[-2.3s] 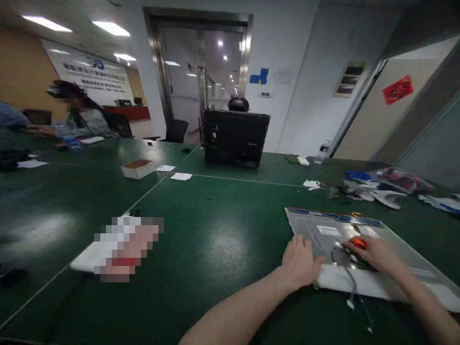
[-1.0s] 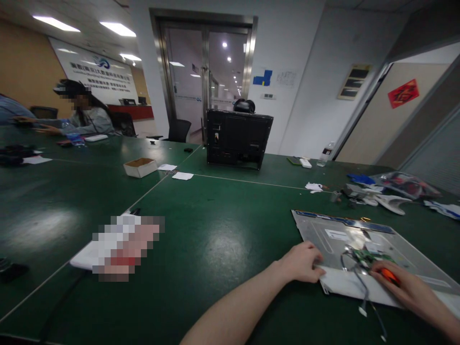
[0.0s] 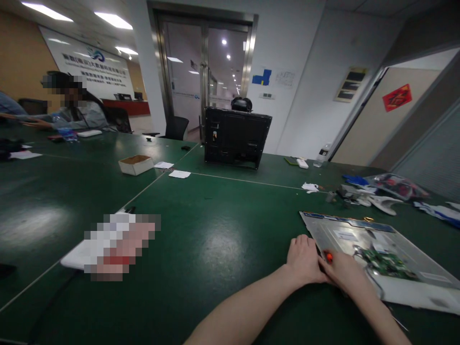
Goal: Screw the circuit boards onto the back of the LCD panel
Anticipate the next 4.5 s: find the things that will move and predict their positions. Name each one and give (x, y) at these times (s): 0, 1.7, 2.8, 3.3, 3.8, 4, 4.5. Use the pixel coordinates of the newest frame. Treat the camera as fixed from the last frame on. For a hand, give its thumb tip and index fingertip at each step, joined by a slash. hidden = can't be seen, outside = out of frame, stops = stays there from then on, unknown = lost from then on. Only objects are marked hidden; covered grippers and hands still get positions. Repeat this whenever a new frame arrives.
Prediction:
silver LCD panel: (377, 259) hidden (251, 273) (225, 271) (217, 269) stops
orange and black screwdriver: (329, 257) hidden hidden (255, 298) (257, 263) (257, 252) (257, 251)
left hand: (340, 285)/(315, 247) (299, 337)/(290, 308) (227, 244)/(231, 228) (207, 243)/(214, 227) (198, 234)/(203, 229) (198, 230)/(198, 232) (178, 269)/(184, 262)

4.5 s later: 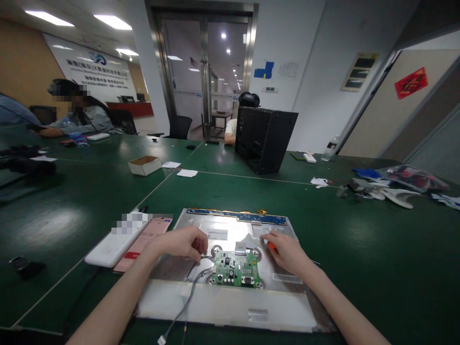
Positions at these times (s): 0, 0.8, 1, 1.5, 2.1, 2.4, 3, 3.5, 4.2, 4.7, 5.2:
green circuit board with cables: (236, 268) (236, 268) (236, 268) (236, 268) (233, 270) (234, 269) (234, 269) (234, 269) (236, 268) (234, 256) (234, 262)
orange and black screwdriver: (272, 246) (270, 246) (270, 244) (242, 232) (229, 232) (231, 234) (236, 232) (240, 232) (253, 251) (266, 268) (269, 280)
left hand: (201, 262)/(205, 256) (216, 239)/(215, 241) (215, 236)/(214, 237) (201, 266)/(204, 262) (199, 280)/(207, 273) (200, 278)/(205, 275) (205, 282)/(206, 274) (208, 262)/(210, 259) (210, 234)/(211, 227) stops
right hand: (272, 247)/(261, 240) (269, 244)/(265, 245) (270, 245)/(266, 245) (243, 235)/(239, 235) (225, 238)/(223, 234) (228, 239)/(225, 236) (233, 238)/(230, 234) (236, 237)/(234, 233) (266, 280)/(246, 268) (261, 264)/(247, 256) unknown

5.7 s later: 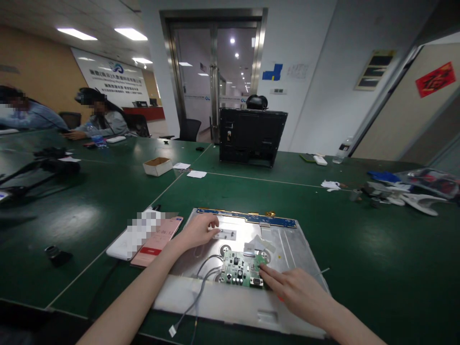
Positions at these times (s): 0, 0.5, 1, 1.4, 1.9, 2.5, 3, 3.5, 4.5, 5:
green circuit board with cables: (244, 268) (244, 269) (246, 268) (252, 261) stops
orange and black screwdriver: (282, 295) (276, 280) (308, 253) (280, 243) (279, 241) (265, 225) (263, 231) stops
left hand: (220, 231)/(218, 229) (220, 279)/(230, 252) (223, 277)/(230, 252) (224, 233)/(220, 233) (225, 222)/(226, 223) (227, 226)/(229, 225) (228, 230)/(230, 232) (232, 234)/(229, 235) (233, 243)/(233, 243) (234, 249)/(235, 247)
right hand: (284, 287)/(259, 273) (265, 289)/(258, 258) (289, 243)/(273, 234) (278, 224)/(268, 237) (278, 223)/(271, 235) (265, 209)/(258, 221) (264, 212)/(256, 225) stops

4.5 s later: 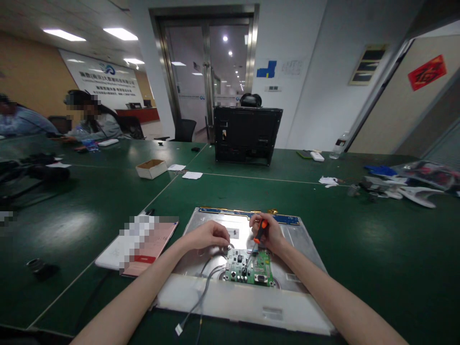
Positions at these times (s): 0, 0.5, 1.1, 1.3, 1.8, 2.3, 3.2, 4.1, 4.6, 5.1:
orange and black screwdriver: (260, 233) (260, 232) (260, 229) (257, 217) (238, 203) (233, 214) (234, 220) (231, 222) stops
right hand: (260, 214)/(253, 226) (260, 214)/(253, 226) (261, 209)/(255, 223) (262, 203)/(258, 216) (230, 214)/(233, 210) (235, 226)/(228, 214) (233, 231)/(228, 218) (232, 230)/(226, 222) stops

